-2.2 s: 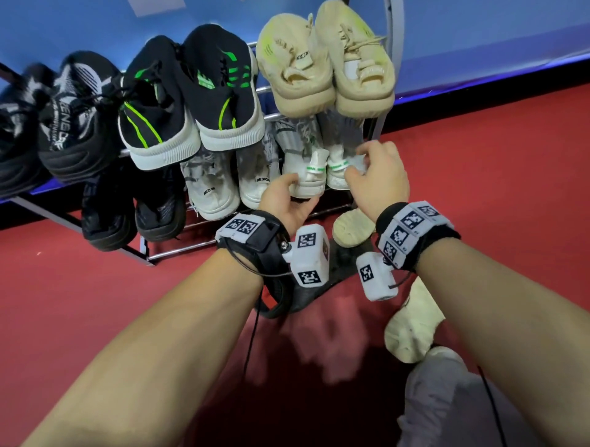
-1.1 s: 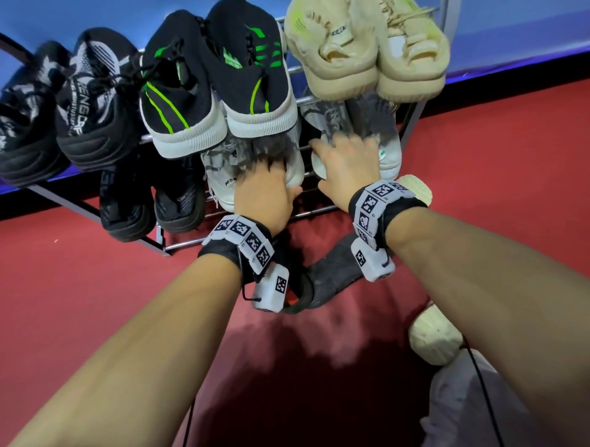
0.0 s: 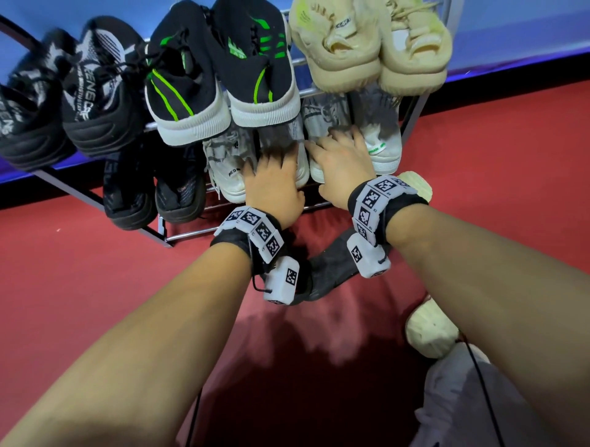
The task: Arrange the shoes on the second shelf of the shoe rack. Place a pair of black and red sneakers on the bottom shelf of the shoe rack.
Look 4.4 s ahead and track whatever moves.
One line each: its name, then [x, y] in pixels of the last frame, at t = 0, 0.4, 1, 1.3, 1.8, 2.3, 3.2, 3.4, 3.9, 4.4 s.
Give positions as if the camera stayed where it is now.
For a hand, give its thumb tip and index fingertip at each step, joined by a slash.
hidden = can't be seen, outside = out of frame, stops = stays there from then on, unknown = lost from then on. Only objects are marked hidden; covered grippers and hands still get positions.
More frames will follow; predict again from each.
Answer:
white sneaker with green heel stripe: [326, 120] [330, 139] stops
black and red sneaker: [297, 258] [297, 258] [297, 258] [270, 256] [269, 261] [249, 328] [244, 340] [245, 336] [236, 332] [194, 291]
black and red sneaker: [330, 267] [330, 267] [330, 267] [346, 259] [341, 256] [337, 315] [327, 329] [325, 329] [303, 334] [238, 304]
left hand: [298, 191]/[291, 145] [277, 232]/[283, 205] [261, 284]/[256, 285] [281, 269]/[284, 280] [276, 292]/[283, 290] [251, 343]/[247, 348] [242, 376]/[246, 377] [246, 372]/[252, 367] [235, 354]/[239, 353] [195, 301]/[197, 302]
right hand: [326, 184]/[308, 142] [316, 205]/[296, 173] [334, 283]/[343, 288] [330, 270]/[334, 287] [326, 275]/[328, 279] [338, 299]/[344, 295] [350, 353]/[362, 341] [351, 334]/[361, 335] [328, 336]/[322, 323] [288, 299]/[282, 298]

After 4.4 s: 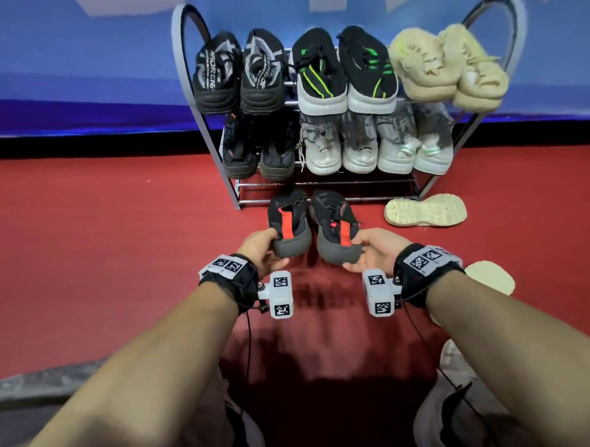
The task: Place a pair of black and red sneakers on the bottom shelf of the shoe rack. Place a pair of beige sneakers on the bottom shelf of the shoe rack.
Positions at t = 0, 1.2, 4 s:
black and red sneaker: [289, 224] [264, 190] [255, 194]
black and red sneaker: [336, 227] [291, 190] [287, 194]
beige sneaker: [487, 279] hidden [465, 295]
left hand: [280, 237]/[282, 238] [252, 199]/[254, 190] [412, 230]/[416, 233]
right hand: [353, 248]/[351, 244] [300, 200]/[304, 191] [491, 280]/[488, 299]

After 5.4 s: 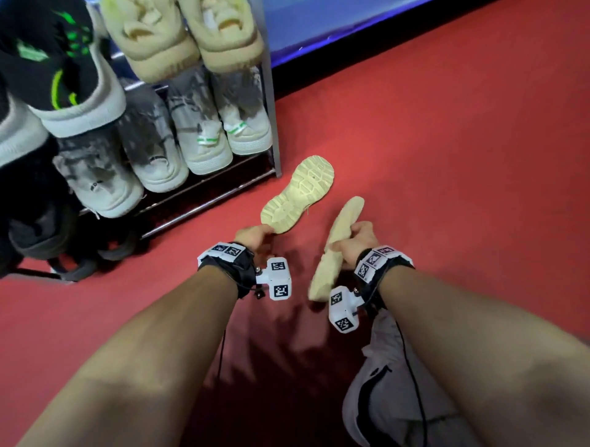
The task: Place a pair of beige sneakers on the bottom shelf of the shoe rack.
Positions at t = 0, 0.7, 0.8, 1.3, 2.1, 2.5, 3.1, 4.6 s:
beige sneaker: [298, 194] [249, 223] [223, 243] [218, 297] [220, 304] [197, 295] [160, 254] [167, 219]
beige sneaker: [336, 247] [300, 257] [286, 269] [251, 306] [256, 301] [236, 278] [201, 236] [200, 205]
left hand: [275, 232]/[271, 238] [250, 258]/[227, 248] [226, 274]/[201, 272] [226, 362]/[217, 337] [218, 336]/[219, 325] [196, 317]/[204, 316] [167, 277]/[169, 276] [164, 226]/[154, 218]
right hand: [330, 247]/[348, 230] [291, 252]/[303, 244] [277, 268]/[287, 255] [252, 303]/[254, 300] [262, 330]/[271, 328] [245, 305]/[248, 303] [208, 250]/[218, 248] [197, 195]/[210, 190]

